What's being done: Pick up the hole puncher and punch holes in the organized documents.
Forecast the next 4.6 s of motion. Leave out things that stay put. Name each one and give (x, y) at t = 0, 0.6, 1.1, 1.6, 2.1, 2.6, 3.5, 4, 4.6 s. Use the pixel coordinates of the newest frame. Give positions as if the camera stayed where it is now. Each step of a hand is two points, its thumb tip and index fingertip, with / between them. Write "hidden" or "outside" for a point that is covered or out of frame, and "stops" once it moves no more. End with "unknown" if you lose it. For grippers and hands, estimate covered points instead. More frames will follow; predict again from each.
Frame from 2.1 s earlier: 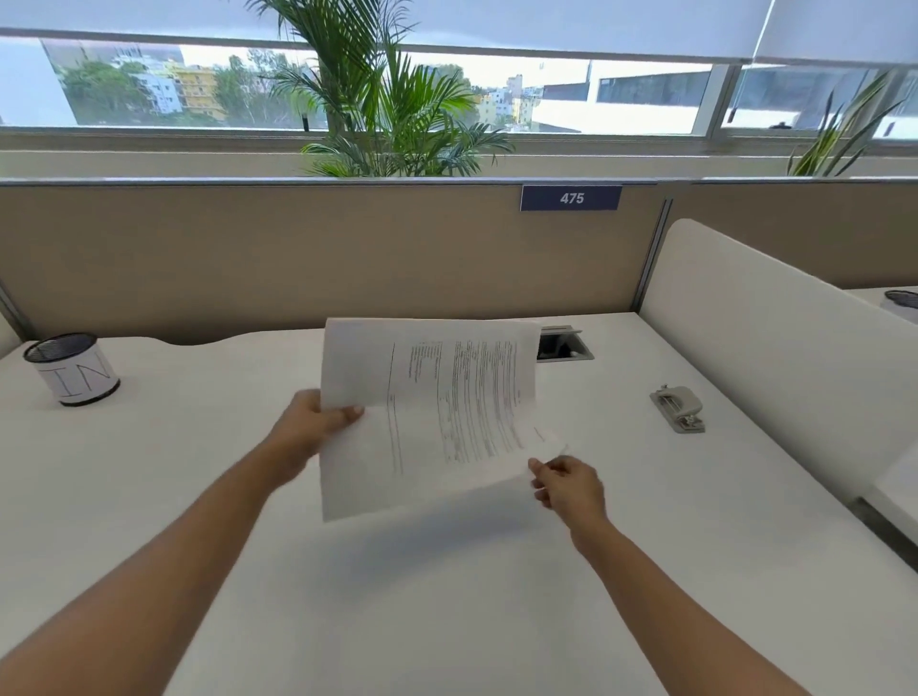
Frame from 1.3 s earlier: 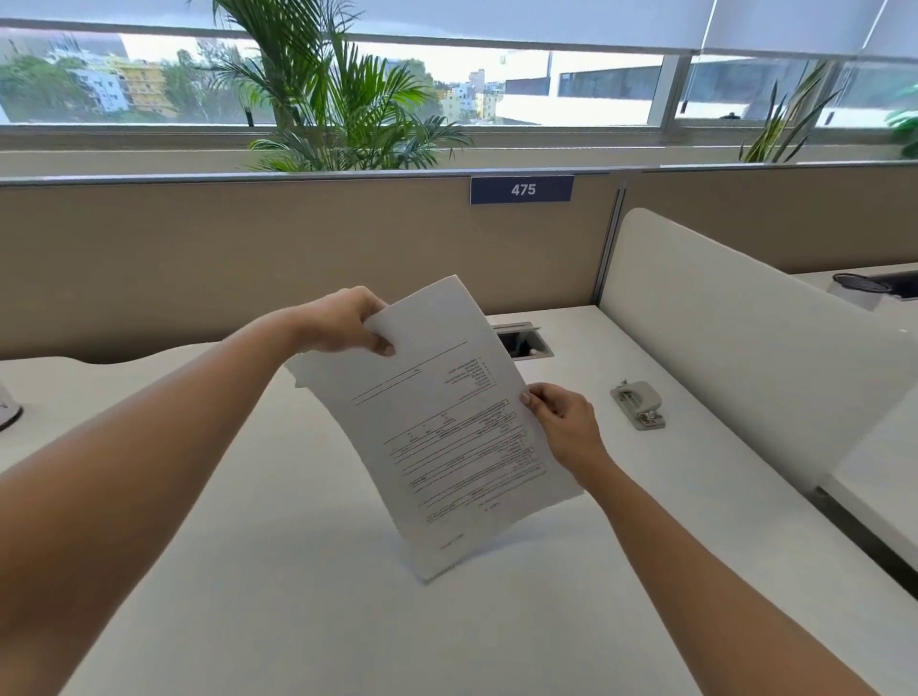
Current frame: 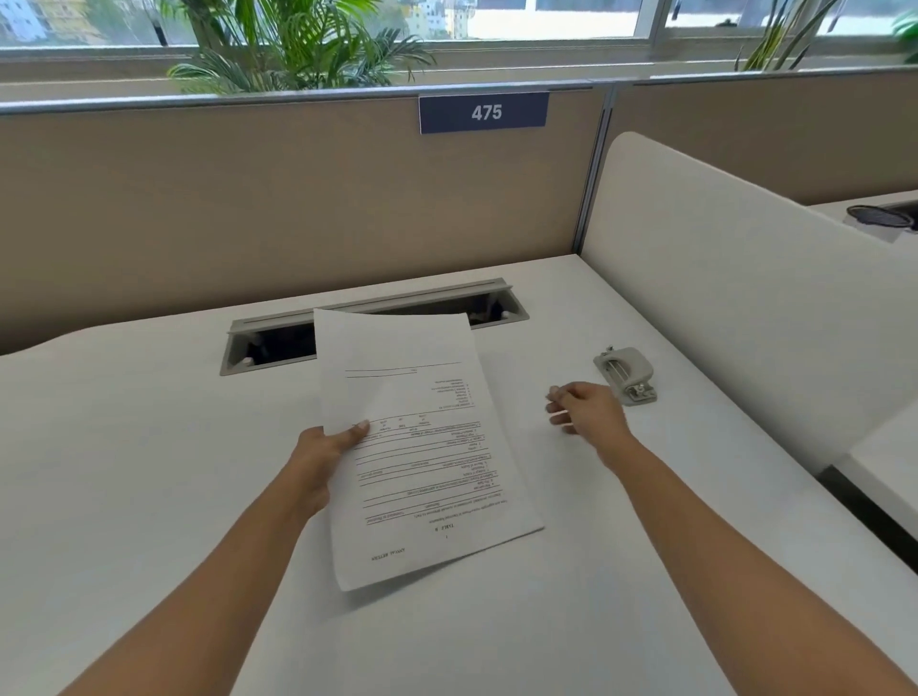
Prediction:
stack of white printed documents: (416, 438) (434, 446) (437, 443) (388, 462) (305, 495) (239, 488) (243, 467) (251, 468) (264, 468)
gray hole puncher: (625, 373) (623, 371) (621, 383) (552, 411) (466, 468) (400, 477) (401, 460) (399, 442) (392, 441)
left hand: (374, 422)/(365, 430) (395, 428)/(391, 436) (393, 423)/(382, 428) (340, 448)/(341, 452) (237, 493)/(247, 492) (164, 480)/(177, 485) (173, 451)/(182, 458) (181, 444)/(191, 455) (195, 449)/(203, 455)
right hand: (552, 387)/(549, 400) (625, 361)/(647, 370) (622, 373)/(638, 378) (557, 406)/(573, 408) (479, 462)/(492, 468) (405, 493)/(425, 449) (410, 472)/(417, 445) (407, 448)/(415, 424) (399, 442)/(409, 420)

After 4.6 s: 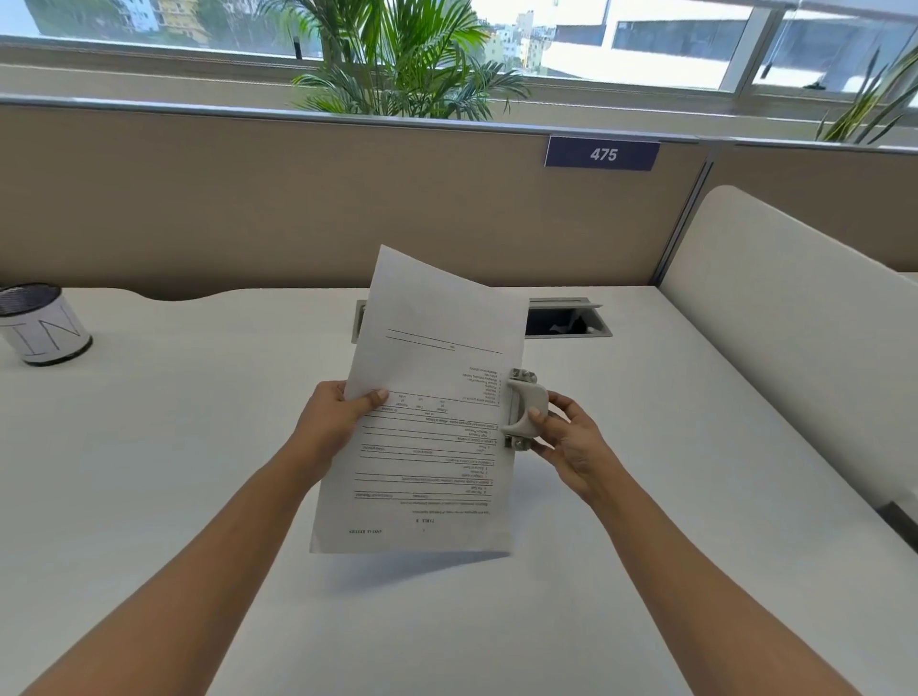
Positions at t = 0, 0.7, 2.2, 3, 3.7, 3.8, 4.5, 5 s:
stack of white printed documents: (429, 412) (446, 446) (447, 453) stops
gray hole puncher: (524, 409) (520, 425) (518, 431) stops
left hand: (388, 387)/(387, 394) (407, 435)/(399, 437) (373, 423)/(362, 419) (404, 437)/(374, 412) (459, 432)/(444, 401) stops
right hand: (527, 411)/(536, 396) (515, 421)/(523, 417) (513, 424)/(530, 423) (514, 424)/(530, 424) (514, 424)/(530, 424) (514, 424)/(531, 424) (524, 377)/(532, 399) (525, 382)/(525, 401)

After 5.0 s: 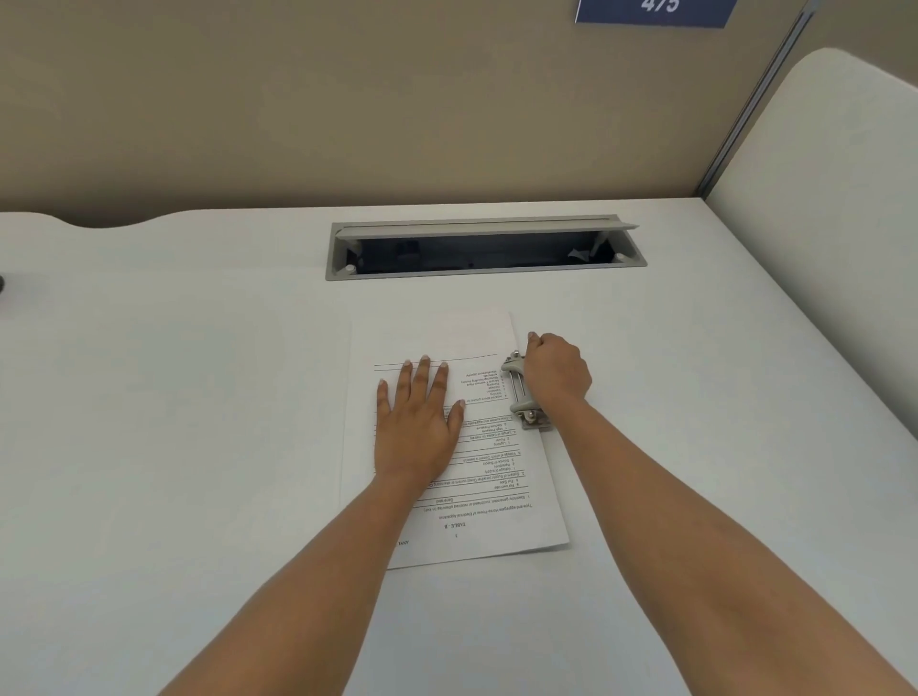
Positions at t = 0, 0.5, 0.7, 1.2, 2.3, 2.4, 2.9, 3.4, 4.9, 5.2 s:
right hand: (540, 332)/(539, 353) (540, 336)/(539, 357) (541, 339)/(547, 350) (544, 339)/(560, 348) (550, 341)/(560, 353) (550, 341)/(560, 353) (550, 348)/(554, 357) (543, 345)/(546, 357) (546, 342)/(550, 346) (545, 340)/(547, 343)

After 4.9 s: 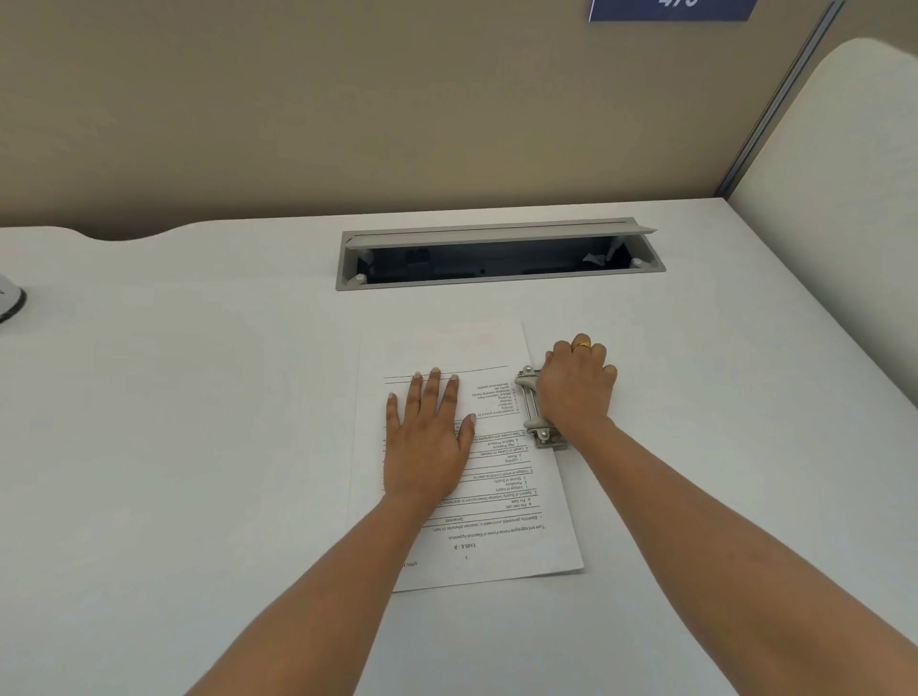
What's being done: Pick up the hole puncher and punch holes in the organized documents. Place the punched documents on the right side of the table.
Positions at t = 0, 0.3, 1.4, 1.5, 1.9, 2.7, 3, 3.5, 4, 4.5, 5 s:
stack of white printed documents: (456, 443) (456, 443) (456, 443) (456, 443) (456, 443) (456, 443) (456, 443) (451, 449) (450, 448) (456, 442) (444, 418)
gray hole puncher: (541, 408) (539, 408) (543, 408) (548, 408) (590, 400) (611, 399) stops
left hand: (470, 416)/(452, 369) (469, 411)/(451, 371) (470, 414)/(450, 370) (469, 418)/(451, 370) (469, 419)/(451, 371) (469, 418)/(450, 371) (472, 409)/(450, 371) (381, 408)/(340, 397) (366, 396)/(369, 410) (396, 414)/(399, 409) (372, 398)/(388, 396)
right hand: (559, 353)/(563, 356) (558, 352)/(561, 354) (545, 374)/(561, 399) (550, 373)/(563, 398) (596, 365)/(607, 387) (511, 425)/(518, 395) (515, 434)/(522, 407) (515, 432)/(519, 410) (517, 429)/(520, 409) (522, 432)/(519, 410) (520, 402)/(513, 392)

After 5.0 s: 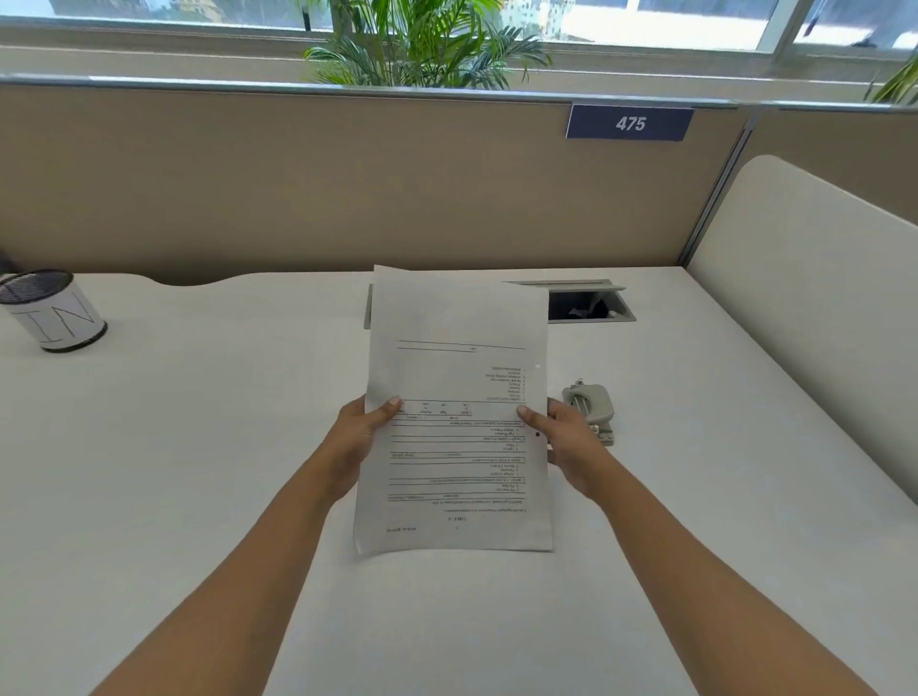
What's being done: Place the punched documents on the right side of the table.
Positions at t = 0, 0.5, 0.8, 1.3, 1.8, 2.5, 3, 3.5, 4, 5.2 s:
stack of white printed documents: (456, 416) (423, 369) (418, 391) (416, 389) (417, 388) (371, 367) (369, 359) (396, 384) (395, 425) (385, 368)
left hand: (403, 395)/(414, 396) (359, 364)/(373, 360) (358, 393)/(375, 394) (366, 390)/(369, 388) (366, 394)/(369, 384) (339, 391)/(338, 374) (327, 394)/(315, 363) (297, 447)/(291, 420) (304, 446)/(298, 423) (316, 420)/(313, 405)
right hand: (516, 406)/(510, 402) (491, 369)/(487, 353) (478, 391)/(477, 375) (474, 389)/(476, 373) (476, 387)/(477, 371) (487, 431)/(487, 423) (471, 423)/(472, 400) (510, 404)/(509, 387) (495, 417)/(496, 391) (467, 426)/(460, 427)

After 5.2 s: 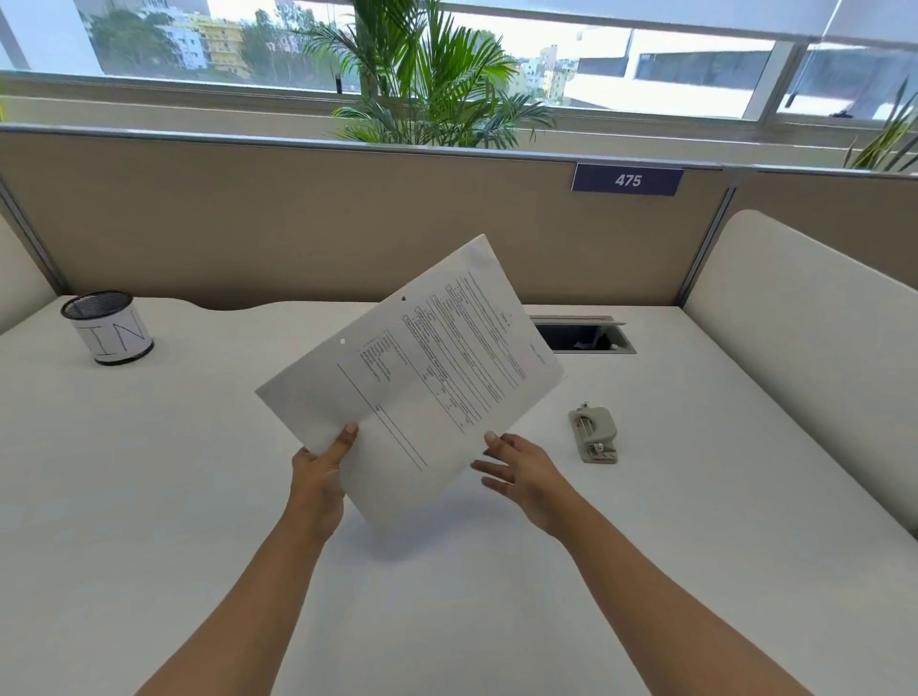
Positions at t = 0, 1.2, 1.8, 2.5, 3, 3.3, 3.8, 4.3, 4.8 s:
stack of white printed documents: (416, 380) (429, 392) (430, 396) (385, 358) (412, 423) (423, 428) (422, 397) (420, 418) (420, 420)
left hand: (354, 424)/(352, 410) (380, 411)/(383, 390) (383, 403)/(386, 383) (375, 394)/(366, 365) (347, 405)/(346, 389) (292, 384)/(317, 396) (318, 403)/(324, 390) (324, 425)/(330, 410) (327, 418)/(330, 403)
right hand: (486, 435)/(478, 437) (501, 398)/(501, 379) (498, 405)/(500, 381) (491, 436)/(492, 425) (504, 432)/(508, 413) (526, 433)/(528, 414) (528, 406)/(536, 389) (521, 420)/(524, 400) (523, 418)/(525, 400)

